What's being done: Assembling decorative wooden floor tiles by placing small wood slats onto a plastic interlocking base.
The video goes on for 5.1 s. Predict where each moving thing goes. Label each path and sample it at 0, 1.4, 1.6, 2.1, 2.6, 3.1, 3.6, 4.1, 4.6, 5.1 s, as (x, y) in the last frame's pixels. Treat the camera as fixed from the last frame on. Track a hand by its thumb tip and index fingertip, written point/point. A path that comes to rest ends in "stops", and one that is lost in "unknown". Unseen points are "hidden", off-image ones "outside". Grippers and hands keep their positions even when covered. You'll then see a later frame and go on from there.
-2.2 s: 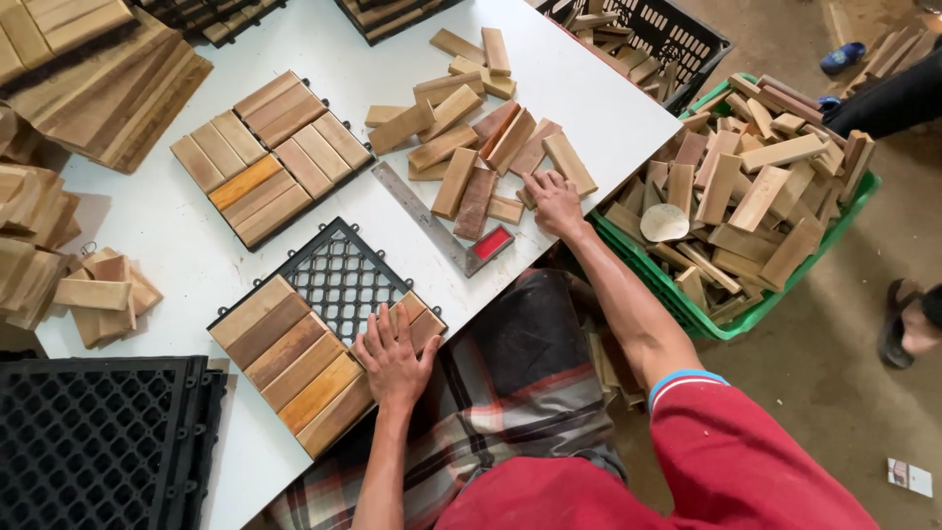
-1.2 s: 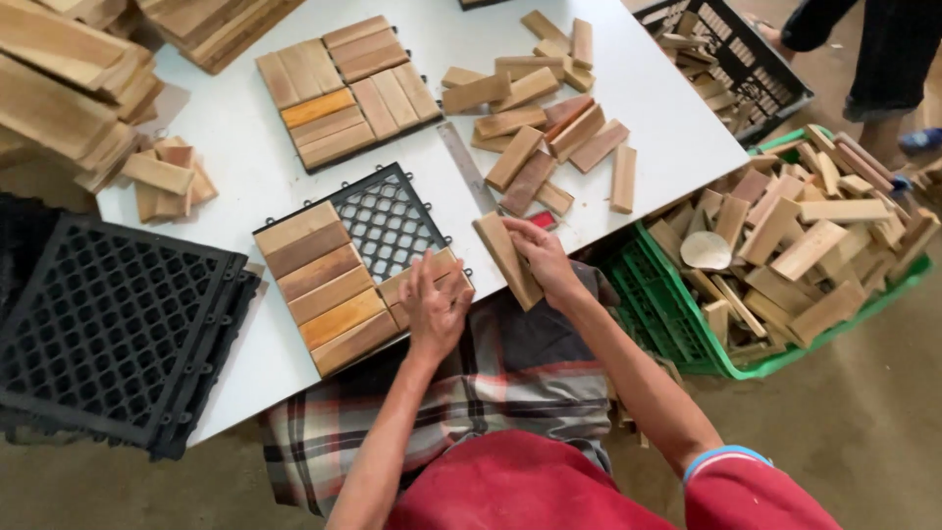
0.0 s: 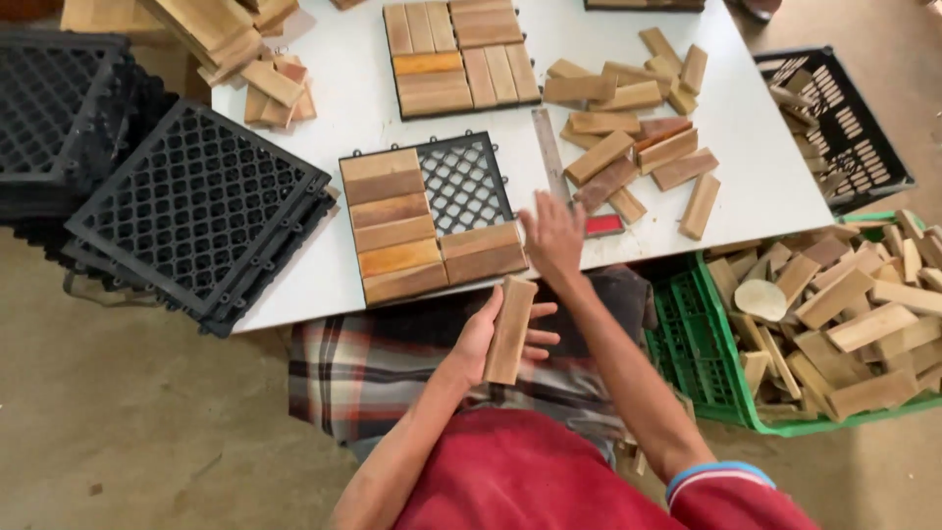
tan wooden slat: (509, 330) (472, 225) stops
light brown wooden slat: (701, 206) (701, 206) (701, 206) (701, 206) (701, 206) (701, 206) (701, 201) (673, 214) (690, 180) (703, 169)
left hand: (498, 286)/(541, 296) (435, 238)/(442, 231) (431, 240)/(440, 233) (417, 246)/(433, 232) (411, 250)/(427, 233) (414, 250)/(429, 235) (417, 247)/(431, 236) (420, 245)/(434, 237) (425, 249)/(437, 242) (422, 250)/(434, 245)
right hand: (522, 214)/(527, 198) (498, 228)/(509, 201) (499, 232)/(509, 205) (445, 248)/(449, 219) (438, 245)/(437, 217) (524, 228)/(538, 204) (666, 217)/(699, 198) (671, 230)/(678, 227) (664, 205)/(674, 196) (570, 206)/(581, 200)

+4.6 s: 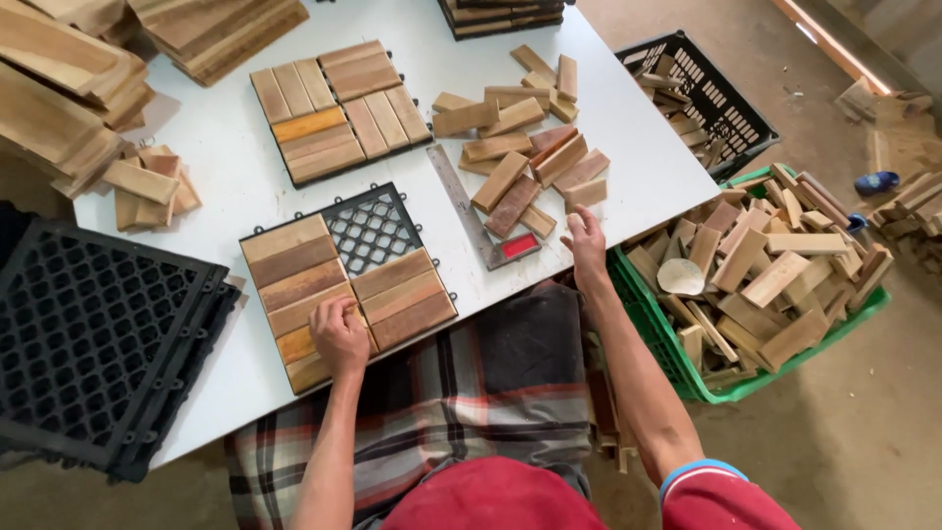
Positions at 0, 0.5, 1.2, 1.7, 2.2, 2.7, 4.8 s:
light brown wooden slat: (586, 193) (596, 177) stops
dark reddish-brown wooden slat: (512, 206) (514, 199) (561, 174) stops
golden brown wooden slat: (499, 181) (499, 181) (499, 181) (497, 187) (537, 199) (519, 189) hidden
heap of loose wooden slats: (515, 125) (515, 125) (515, 125) (515, 125) (515, 125) (515, 129) (527, 178)
right hand: (568, 222)/(576, 210) (483, 240)/(492, 232) (572, 195)/(575, 193) (499, 215)/(485, 190) (497, 206)/(507, 186) (486, 156)/(481, 95) (504, 114)/(517, 100)

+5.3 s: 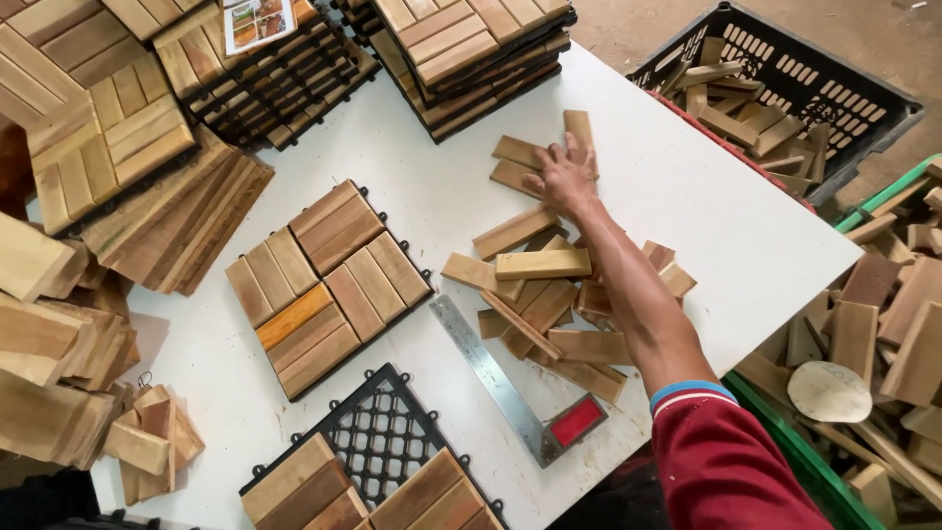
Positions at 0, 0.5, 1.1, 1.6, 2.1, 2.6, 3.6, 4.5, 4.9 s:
pale cream wooden slat: hidden hidden hidden hidden hidden hidden (489, 415) (528, 322) (528, 322)
pale yellowish wooden slat: (543, 264) (543, 264) (543, 264) (507, 275) (512, 280) (513, 306) (488, 337) stops
heap of loose wooden slats: (559, 265) (541, 281) (533, 289) (535, 285) (532, 282) (534, 310) (517, 322) stops
right hand: (523, 178)/(533, 151) (521, 203)/(521, 207) (518, 242)/(530, 204) (532, 245)/(537, 194) (514, 245)/(527, 209) (525, 271)/(526, 249) (527, 406)/(523, 388) outside outside

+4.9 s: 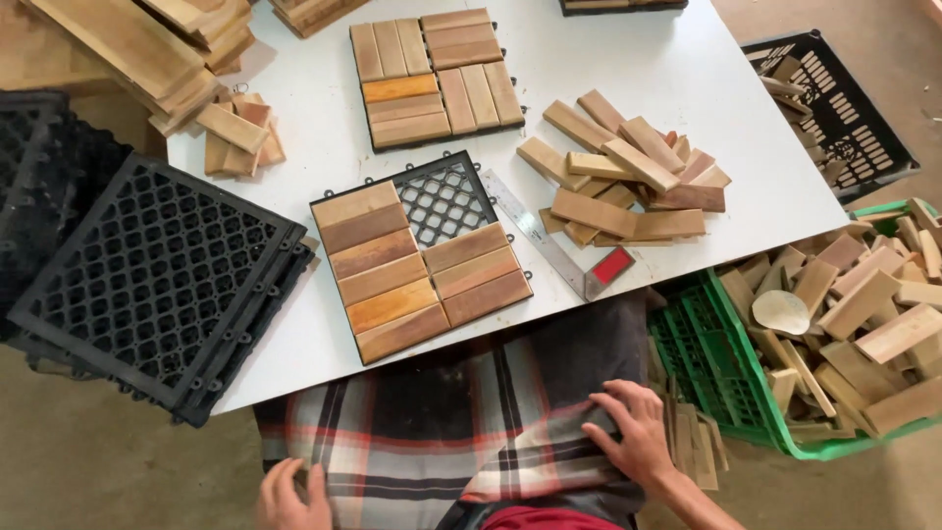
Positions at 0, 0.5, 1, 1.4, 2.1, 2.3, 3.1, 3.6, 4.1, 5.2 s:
pale yellowish wooden slat: (599, 166) (599, 166) (599, 166) (603, 138) (491, 268) (486, 316) (464, 328) (471, 263) (458, 224) (454, 229)
right hand: (587, 424)/(594, 396) (670, 391)/(695, 417) (624, 211)/(622, 209) (593, 152)/(607, 140) (518, 285)/(524, 238) (504, 321)/(506, 287) (501, 285)/(494, 258) (513, 238)/(516, 225) (485, 227)/(498, 203) (425, 274)/(427, 237)

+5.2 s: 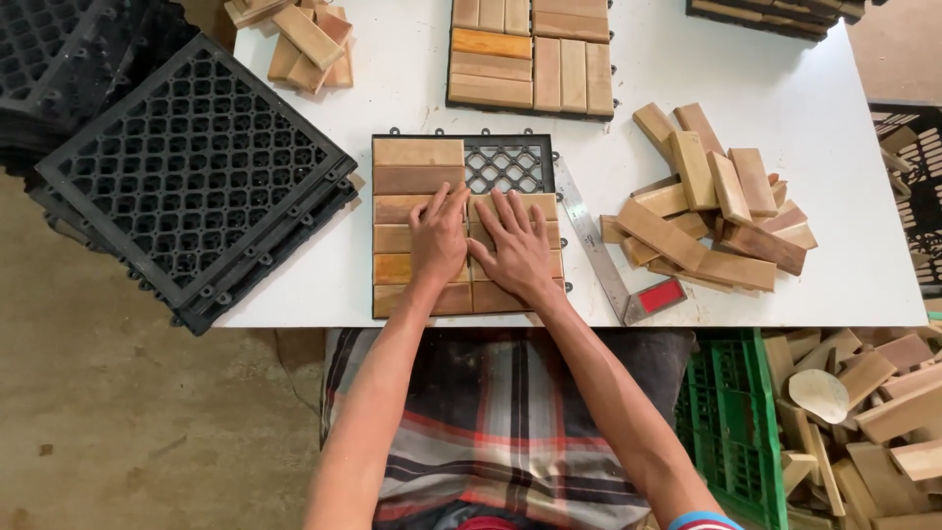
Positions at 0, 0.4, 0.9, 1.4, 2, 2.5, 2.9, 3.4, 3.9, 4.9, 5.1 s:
brown wooden slat: (662, 234) (662, 234) (658, 227) (519, 238) (519, 233) (519, 237) (503, 228) (497, 227) (507, 228) (504, 182) (502, 181)
left hand: (457, 217)/(469, 193) (468, 219)/(470, 201) (467, 220)/(471, 202) (514, 256)/(481, 189) (504, 244)/(485, 198) (489, 227)/(484, 200) (477, 218)/(472, 189) (475, 217)/(463, 193) (478, 220)/(465, 213) (464, 213)/(462, 188) (471, 214)/(466, 188)
right hand: (464, 244)/(477, 206) (531, 223)/(535, 195) (653, 247)/(683, 220) (547, 218)/(547, 253) (545, 233)/(538, 226) (548, 245)/(536, 239) (529, 250)/(520, 228) (527, 256)/(521, 229) (536, 254)/(532, 247) (536, 158)/(526, 154) (517, 174)/(524, 158)

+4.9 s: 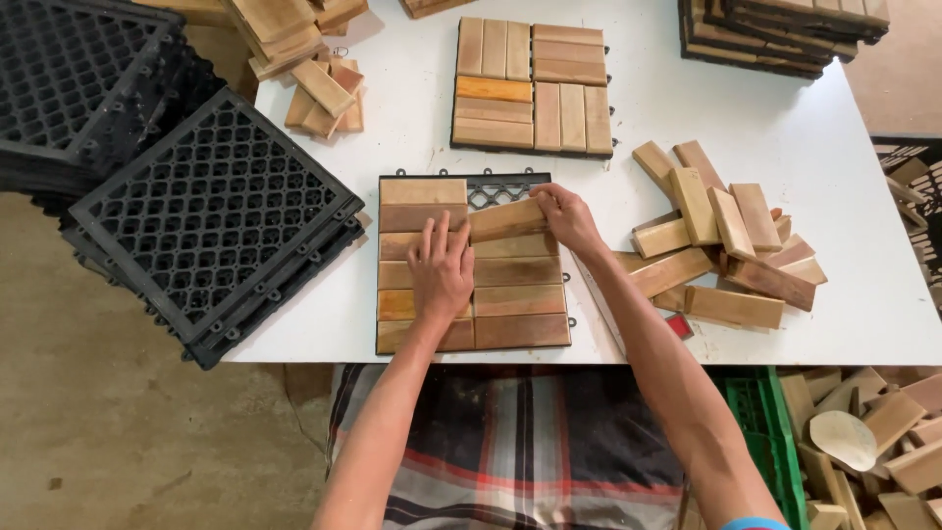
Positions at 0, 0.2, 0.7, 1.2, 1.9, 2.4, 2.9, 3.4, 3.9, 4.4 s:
pale cream wooden slat: (732, 222) (732, 222) (732, 222) (732, 222) (732, 222) (709, 216) (583, 265) (543, 269) (514, 198) (510, 188)
left hand: (469, 249)/(467, 225) (476, 250)/(471, 225) (476, 253)/(467, 228) (472, 255)/(464, 227) (470, 255)/(477, 234) (469, 255)/(474, 230) (530, 286)/(535, 265) (505, 267)/(515, 268) (492, 210)/(473, 189) (479, 206)/(471, 185)
right hand: (539, 195)/(529, 192) (521, 211)/(528, 196) (515, 217)/(518, 201) (499, 231)/(511, 200) (629, 260)/(644, 239) (758, 214)/(754, 203) (645, 252)/(635, 247) (589, 262)/(590, 256) (537, 195)/(563, 183) (533, 185)/(550, 168)

